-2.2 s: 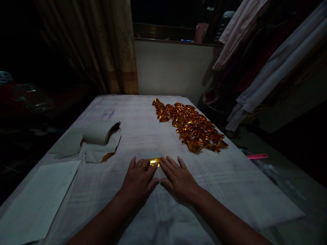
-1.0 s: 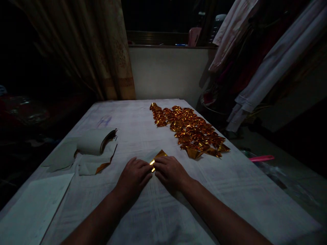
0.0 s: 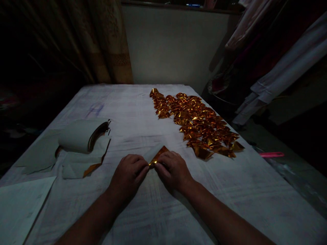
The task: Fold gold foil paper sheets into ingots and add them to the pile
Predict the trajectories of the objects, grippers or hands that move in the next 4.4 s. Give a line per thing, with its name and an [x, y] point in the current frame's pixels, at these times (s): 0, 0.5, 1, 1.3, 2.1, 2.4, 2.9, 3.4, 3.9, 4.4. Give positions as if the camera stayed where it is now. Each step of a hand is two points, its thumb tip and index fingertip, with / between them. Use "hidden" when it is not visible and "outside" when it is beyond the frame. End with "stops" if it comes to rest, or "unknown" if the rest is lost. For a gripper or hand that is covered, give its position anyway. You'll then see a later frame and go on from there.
gold foil paper sheet: [155, 159] [155, 158] [154, 158] [154, 158] [158, 158] [159, 157] [154, 158] [149, 169] stops
left hand: [148, 167]/[148, 169] [150, 162]/[146, 168] [149, 162]/[146, 166] [149, 162]/[146, 166] [154, 170]/[158, 165] [153, 166]/[157, 162] [145, 164]/[147, 165] [144, 185]/[148, 171] [147, 190]/[155, 174] [147, 190]/[154, 173]
right hand: [156, 164]/[156, 167] [157, 162]/[159, 164] [156, 162]/[159, 164] [156, 162]/[158, 163] [160, 161]/[161, 162] [168, 158]/[160, 155] [163, 160]/[157, 157] [154, 178]/[152, 177] [157, 173]/[156, 172] [156, 168]/[160, 171]

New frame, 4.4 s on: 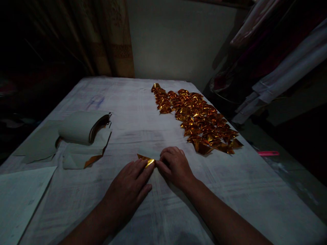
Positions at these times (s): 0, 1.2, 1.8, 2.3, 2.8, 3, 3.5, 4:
left hand: [148, 182]/[155, 166] [149, 180]/[155, 168] [150, 176]/[157, 168] [140, 166]/[143, 157] [143, 165]/[139, 164] [145, 167]/[143, 167] [145, 170]/[146, 167] [144, 168]/[144, 170]
right hand: [157, 161]/[161, 164] [155, 159]/[159, 160] [158, 170]/[152, 167] [153, 172]/[153, 167] [153, 172]/[152, 167] [153, 171]/[153, 166] [152, 171]/[152, 166] [157, 164]/[156, 165]

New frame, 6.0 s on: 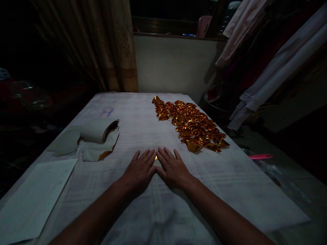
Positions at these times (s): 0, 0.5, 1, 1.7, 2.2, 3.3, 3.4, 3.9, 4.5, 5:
gold foil paper sheet: [156, 158] [149, 158] [147, 157] [153, 158] [154, 158] [146, 159] [145, 158] [147, 154] stops
left hand: [155, 168]/[157, 154] [140, 175]/[143, 159] [139, 173]/[143, 160] [150, 159]/[153, 152] [149, 159]/[149, 158] [140, 163]/[145, 165] [140, 163]/[144, 164] [143, 161]/[147, 162] [143, 161]/[147, 162] [144, 168]/[148, 167]
right hand: [155, 168]/[155, 152] [156, 167]/[156, 152] [149, 170]/[148, 156] [157, 170]/[154, 157] [163, 165]/[156, 153] [153, 163]/[148, 161] [152, 162]/[149, 163] [159, 163]/[150, 156] [152, 161]/[150, 162] [153, 163]/[152, 162]

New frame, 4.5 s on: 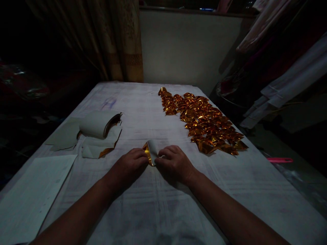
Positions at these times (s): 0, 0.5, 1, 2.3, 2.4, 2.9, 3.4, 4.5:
left hand: [148, 162]/[152, 163] [148, 170]/[153, 169] [146, 173]/[157, 168] [147, 173]/[154, 170] [146, 173]/[154, 170] [145, 170]/[151, 169] [143, 167]/[143, 165] [148, 168]/[145, 163]
right hand: [157, 162]/[155, 163] [158, 164]/[157, 163] [155, 160]/[157, 161] [161, 152]/[157, 151] [161, 150]/[154, 144] [158, 150]/[152, 146] [166, 160]/[157, 152] [157, 168]/[155, 167]

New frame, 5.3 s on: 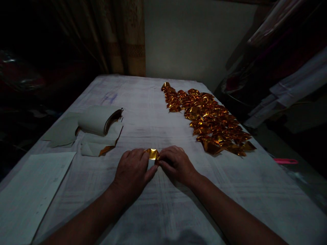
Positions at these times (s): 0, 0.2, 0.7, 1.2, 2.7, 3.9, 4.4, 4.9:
left hand: [155, 165]/[149, 160] [157, 164]/[149, 160] [156, 163]/[150, 159] [157, 164]/[150, 159] [143, 165]/[149, 162] [143, 164]/[147, 161] [143, 161]/[146, 159] [142, 152]/[142, 154]
right hand: [160, 161]/[158, 161] [161, 162]/[159, 161] [160, 161]/[157, 159] [159, 160]/[158, 159] [161, 166]/[156, 164] [155, 168]/[155, 164] [158, 161]/[154, 159] [159, 153]/[157, 153]

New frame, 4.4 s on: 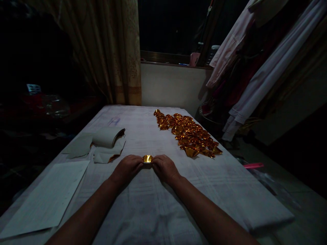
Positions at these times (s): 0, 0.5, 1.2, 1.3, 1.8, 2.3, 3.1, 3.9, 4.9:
gold foil paper sheet: [148, 160] [148, 159] [146, 159] [148, 159] [149, 160] [148, 160] [153, 164] [151, 164] [151, 163]
left hand: [142, 164]/[145, 163] [142, 159]/[142, 160] [142, 158]/[140, 161] [142, 159]/[141, 161] [145, 169]/[147, 158] [142, 163]/[143, 161] [150, 169]/[152, 163] [145, 177]/[149, 167] [139, 170]/[145, 164]
right hand: [154, 165]/[151, 164] [155, 160]/[153, 160] [147, 170]/[146, 158] [149, 170]/[149, 158] [149, 170]/[150, 157] [152, 167]/[150, 159] [158, 158]/[158, 155] [157, 171]/[157, 158] [157, 170]/[155, 163]

